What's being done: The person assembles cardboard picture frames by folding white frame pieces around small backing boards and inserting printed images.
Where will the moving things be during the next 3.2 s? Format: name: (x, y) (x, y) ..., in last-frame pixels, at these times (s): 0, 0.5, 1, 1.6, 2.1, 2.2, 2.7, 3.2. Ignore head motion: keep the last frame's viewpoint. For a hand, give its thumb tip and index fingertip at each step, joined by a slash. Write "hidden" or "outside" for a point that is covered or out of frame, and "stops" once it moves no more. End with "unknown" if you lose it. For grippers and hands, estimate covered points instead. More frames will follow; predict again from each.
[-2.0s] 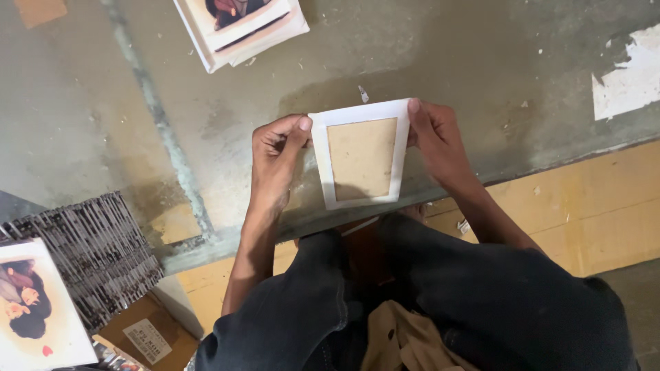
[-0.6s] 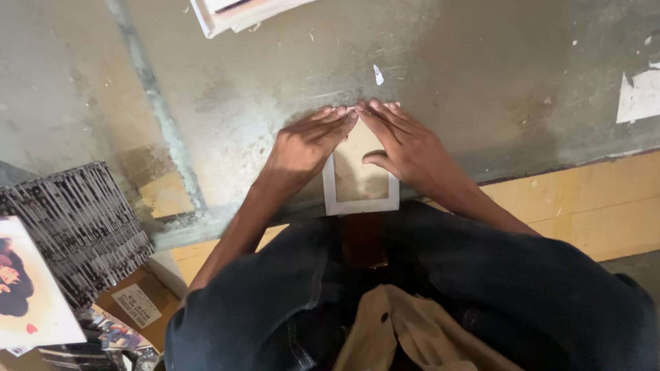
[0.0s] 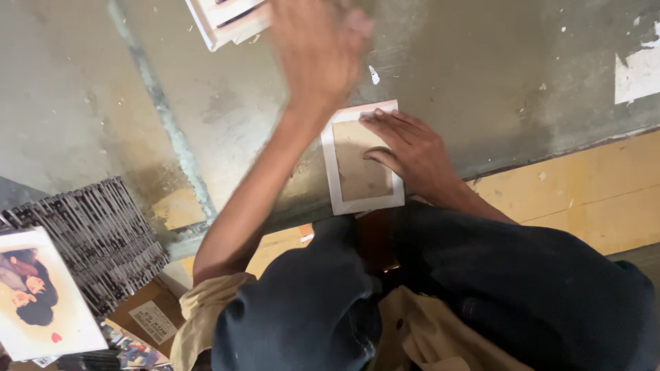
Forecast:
white-edged picture board: (362, 159) (358, 161) (358, 166) (351, 189) outside (26, 257) stops
white-edged picture board: (232, 8) (232, 8) (232, 8) (232, 8) (232, 8) (232, 8) outside outside
left hand: (360, 32)/(341, 26) (416, 32)/outside (385, 88)/(357, 90) (350, 168)/(337, 173) outside outside (77, 259)/outside unknown
right hand: (365, 156)/(366, 120) (361, 155)/(423, 95) (361, 219)/(376, 161) (379, 212)/(400, 171) (377, 82)/(339, 19) (320, 49)/outside (230, 32)/outside (207, 10)/(204, 3)

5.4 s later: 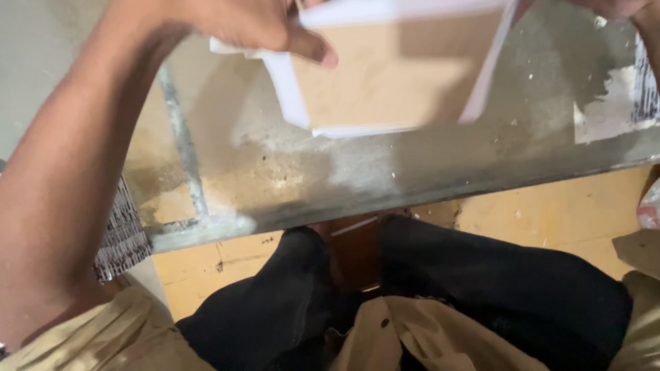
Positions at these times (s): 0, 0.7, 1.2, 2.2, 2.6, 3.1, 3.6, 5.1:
white-edged picture board: (387, 67) (364, 159) (368, 121) (365, 120) (367, 120) (379, 117) (385, 103) (365, 143)
left hand: (307, 55)/(304, 22) (329, 150)/(345, 136) (326, 106)/(331, 84) (356, 130)/(357, 80) (351, 134)/(351, 95) (331, 93)/(327, 77) (332, 143)/(325, 155) (323, 153)/(334, 125)
right hand: (421, 102)/(418, 87) (401, 142)/(395, 123) (397, 98)/(395, 77) (384, 125)/(368, 98) (381, 129)/(387, 88) (383, 149)/(391, 76) (398, 118)/(435, 67) (392, 157)/(381, 124)

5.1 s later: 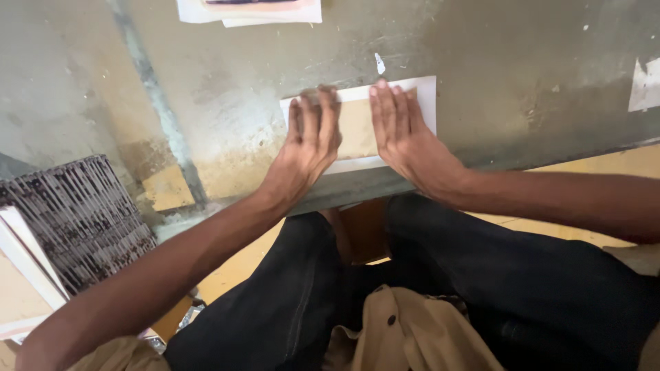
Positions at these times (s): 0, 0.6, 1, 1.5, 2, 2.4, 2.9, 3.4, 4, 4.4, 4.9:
white-edged picture board: (359, 126) (367, 123) (355, 132) (343, 128) (362, 128) (357, 128) (354, 129) (352, 133) (363, 161) (365, 166) (364, 161)
left hand: (317, 133)/(325, 98) (350, 105)/(325, 84) (349, 97)/(318, 93) (341, 96)/(328, 110) (313, 79)/(333, 85) (300, 70)/(319, 85) (305, 71)/(318, 82) (319, 84)/(319, 80) (342, 143)/(353, 102) (330, 145)/(352, 116) (341, 144)/(355, 126)
right hand: (400, 127)/(383, 90) (394, 169)/(365, 78) (388, 157)/(389, 64) (393, 141)/(388, 65) (408, 54)/(382, 72) (406, 49)/(383, 73) (397, 55)/(378, 75) (381, 82)/(374, 78) (387, 120)/(379, 101) (371, 159)/(358, 106) (371, 160)/(359, 119)

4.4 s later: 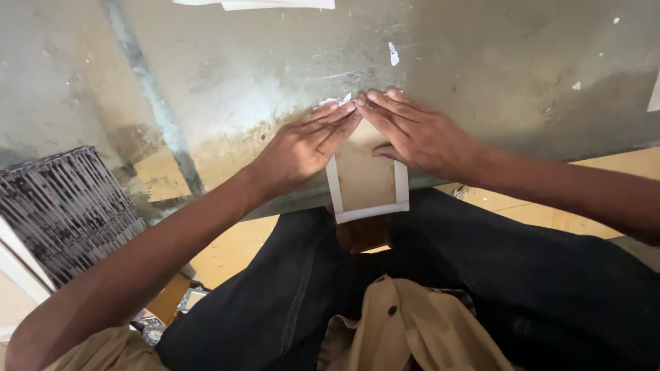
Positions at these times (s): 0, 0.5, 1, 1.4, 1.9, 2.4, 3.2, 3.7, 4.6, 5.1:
white-edged picture board: (366, 163) (365, 157) (356, 152) (354, 149) (354, 144) (360, 50) (372, 113) (363, 117) (358, 120) (354, 142)
left hand: (331, 141)/(354, 112) (342, 140)/(357, 122) (406, 64)/(407, 14) (399, 29)/outside (385, 48)/(363, 46) (287, 82)/(291, 53) (303, 71)/(329, 79) (305, 73)/(324, 75) (321, 85)/(317, 77) (326, 106)/(326, 68)
right hand: (372, 155)/(360, 101) (372, 156)/(361, 114) (365, 170)/(401, 75) (356, 160)/(440, 68) (358, 170)/(429, 81) (434, 117)/(558, 54) (455, 49)/(426, 74) (422, 73)/(420, 71) (412, 73)/(410, 67) (383, 93)/(382, 86)

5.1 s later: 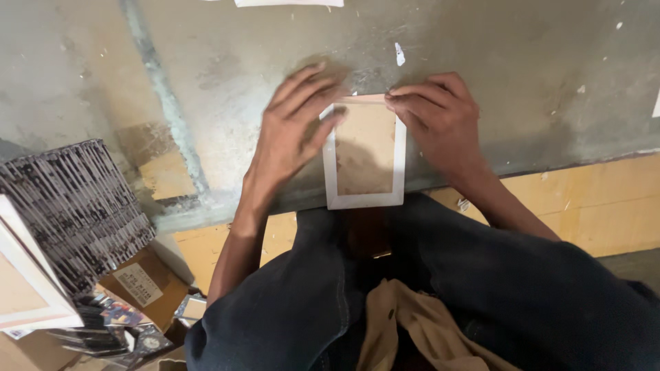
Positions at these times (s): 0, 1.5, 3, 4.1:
white-edged picture board: (365, 151) (362, 159) (352, 160) outside
left hand: (339, 118)/(341, 82) (401, 45)/outside (406, 60)/outside (47, 281)/outside
right hand: (391, 106)/(392, 100) (368, 156)/(383, 114) (368, 165)/(430, 95) (405, 122)/(425, 63)

